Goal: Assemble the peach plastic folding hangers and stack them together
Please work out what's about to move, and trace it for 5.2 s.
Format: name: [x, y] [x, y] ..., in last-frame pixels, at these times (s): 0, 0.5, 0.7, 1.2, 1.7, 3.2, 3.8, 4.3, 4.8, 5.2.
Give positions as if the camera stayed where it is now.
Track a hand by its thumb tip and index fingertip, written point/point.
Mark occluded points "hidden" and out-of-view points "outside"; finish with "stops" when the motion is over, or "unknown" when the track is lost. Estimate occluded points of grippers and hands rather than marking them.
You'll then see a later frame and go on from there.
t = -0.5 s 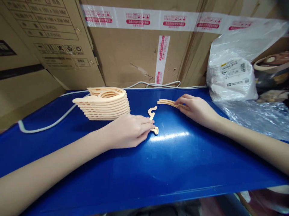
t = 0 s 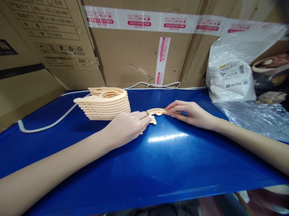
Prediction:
peach hanger hook: [152, 121] [152, 123] [153, 124] [155, 127] [160, 128] [175, 99] [175, 103] [175, 104] [173, 111] [175, 102]
peach curved hanger arm: [158, 112] [158, 111] [161, 109] [159, 111] [159, 111] [159, 111] [159, 111] [159, 111] [160, 119] [154, 131]
peach hanger end clip: [156, 114] [156, 116] [158, 118] [162, 121] hidden [156, 126] [155, 118] [152, 109] [146, 111] [146, 111]
peach hanger end clip: hidden hidden hidden hidden hidden [158, 130] [155, 121] [156, 110] stops
left hand: [148, 124]/[150, 122] [147, 123]/[148, 123] [148, 124]/[150, 126] [151, 126]/[157, 127] [156, 128]/[163, 127] [151, 132]/[146, 133] [149, 131]/[150, 125] [156, 130]/[154, 112] [162, 138]/[164, 129] [158, 138]/[154, 130]
right hand: [172, 116]/[165, 116] [172, 115]/[167, 115] [172, 114]/[167, 113] [166, 126]/[161, 120] [165, 131]/[164, 132] [174, 113]/[171, 112] [178, 115]/[177, 116] [177, 121]/[174, 121] [175, 124]/[175, 125] [178, 114]/[181, 115]

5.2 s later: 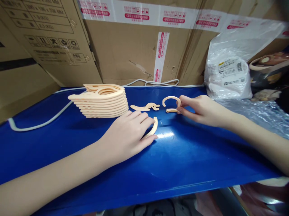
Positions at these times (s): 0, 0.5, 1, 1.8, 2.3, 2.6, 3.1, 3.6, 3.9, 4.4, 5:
peach hanger hook: [175, 99] [168, 105] [172, 106] [171, 108] [170, 109] [168, 111] [168, 112] [168, 111] stops
left hand: [157, 135]/[153, 128] [145, 131]/[145, 132] [153, 133]/[142, 135] [149, 131]/[147, 131] [152, 134]/[151, 129] [150, 132]/[151, 129] [154, 133]/[156, 129] [153, 132]/[156, 129] [153, 132]/[157, 127] [151, 133]/[155, 129] [151, 133]/[154, 131]
right hand: [178, 111]/[180, 112] [168, 120]/[173, 122] [164, 119]/[166, 116] [165, 117]/[169, 113] [166, 117]/[167, 109] [166, 120]/[163, 110] [165, 120]/[158, 109] [166, 119]/[158, 108] [166, 120]/[159, 110] [165, 121]/[158, 109] [166, 122]/[161, 108]

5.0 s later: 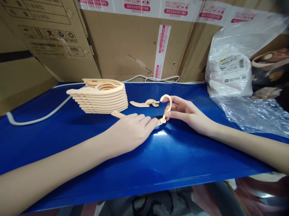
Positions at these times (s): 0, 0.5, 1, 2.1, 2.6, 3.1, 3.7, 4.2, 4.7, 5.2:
peach hanger hook: [170, 104] [171, 103] [169, 106] [152, 99] [155, 101] [153, 104] [155, 108] stops
peach curved hanger arm: [158, 122] [120, 116] [120, 116] [131, 132] [133, 138] [132, 137] [130, 143] [132, 142] [133, 140] [134, 140]
peach curved hanger arm: hidden hidden hidden [168, 112] [166, 121] [162, 123] [160, 128] [161, 130] stops
left hand: [150, 127]/[153, 125] [151, 127]/[154, 121] [152, 126]/[156, 119] [152, 117]/[153, 116] [153, 123]/[157, 120] [154, 117]/[156, 117] [155, 122]/[158, 123] [156, 124]/[154, 125] stops
right hand: [165, 115]/[161, 102] [166, 114]/[161, 101] [165, 116]/[158, 101] [171, 113]/[170, 114] [171, 121]/[163, 121] [163, 131]/[167, 129] [162, 133]/[159, 124] [161, 135]/[165, 130] [160, 135]/[166, 133] [160, 135]/[165, 134]

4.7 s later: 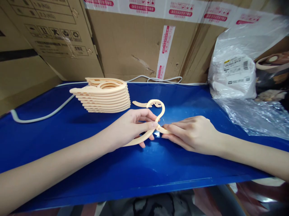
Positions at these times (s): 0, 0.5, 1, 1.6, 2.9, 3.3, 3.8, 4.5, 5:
peach hanger hook: [161, 108] [162, 108] [164, 108] [167, 114] [169, 117] [166, 114] [163, 110] [168, 102] [167, 108]
peach curved hanger arm: [138, 140] [139, 140] [142, 139] [150, 132] [148, 133] [148, 131] [148, 130] [161, 127] [167, 121]
peach curved hanger arm: [164, 131] [164, 131] [165, 130] [174, 129] [173, 122] [170, 116] [169, 109] [171, 99] [165, 101]
peach hanger end clip: [145, 104] [145, 104] [145, 104] [145, 104] [145, 104] [145, 104] [145, 104] [145, 104] [152, 103]
left hand: [161, 125]/[159, 126] [161, 126]/[160, 126] [161, 127]/[161, 127] [160, 130]/[161, 134] [162, 136]/[158, 135] [160, 134]/[155, 133] [159, 133]/[156, 132] [155, 129]/[151, 128] [155, 130]/[153, 104]
right hand: [166, 136]/[171, 133] [165, 136]/[170, 135] [166, 136]/[170, 136] [166, 136]/[174, 128] [165, 139]/[163, 108] [171, 125]/[171, 113] [167, 129]/[163, 120] [172, 111]/[176, 113] [177, 112]/[170, 112]

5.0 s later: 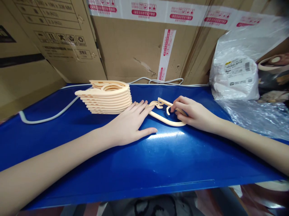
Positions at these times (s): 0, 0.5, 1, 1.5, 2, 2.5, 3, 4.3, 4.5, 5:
peach hanger hook: [168, 110] [169, 112] [167, 115] [167, 116] [166, 112] [171, 112] [171, 111] [176, 111] [176, 110] [174, 112]
peach curved hanger arm: [168, 122] [170, 125] [169, 127] [167, 127] [162, 128] [162, 126] [166, 126] stops
peach curved hanger arm: [166, 103] [165, 104] [161, 109] [161, 110] [165, 105] [173, 105] [174, 103] [179, 102] [179, 101] [176, 105]
peach hanger end clip: [154, 104] [147, 116] [143, 116] [143, 117] [150, 109] [153, 113] [158, 117] [140, 116] stops
peach hanger end clip: [158, 106] [146, 121] [145, 120] [144, 120] hidden hidden hidden [158, 126] stops
left hand: [157, 131]/[155, 105] [160, 143]/[155, 115] [139, 125]/[135, 118] [128, 122]/[131, 126] [134, 114]/[141, 113] [150, 119]/[146, 115] [155, 123]/[149, 123] [157, 129]/[151, 136] [158, 131]/[149, 131] [156, 130]/[147, 131]
right hand: [178, 113]/[172, 114] [177, 113]/[169, 112] [174, 115]/[168, 115] [172, 120]/[167, 116] [167, 131]/[166, 129] [170, 131]/[167, 126] [170, 130]/[171, 127] [172, 131]/[168, 126] stops

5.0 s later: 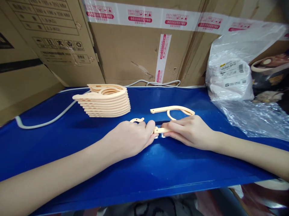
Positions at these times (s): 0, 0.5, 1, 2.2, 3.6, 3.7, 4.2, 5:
peach hanger end clip: [155, 130] [156, 133] [153, 130] [152, 129] [152, 130] [151, 130] [151, 132] [149, 134]

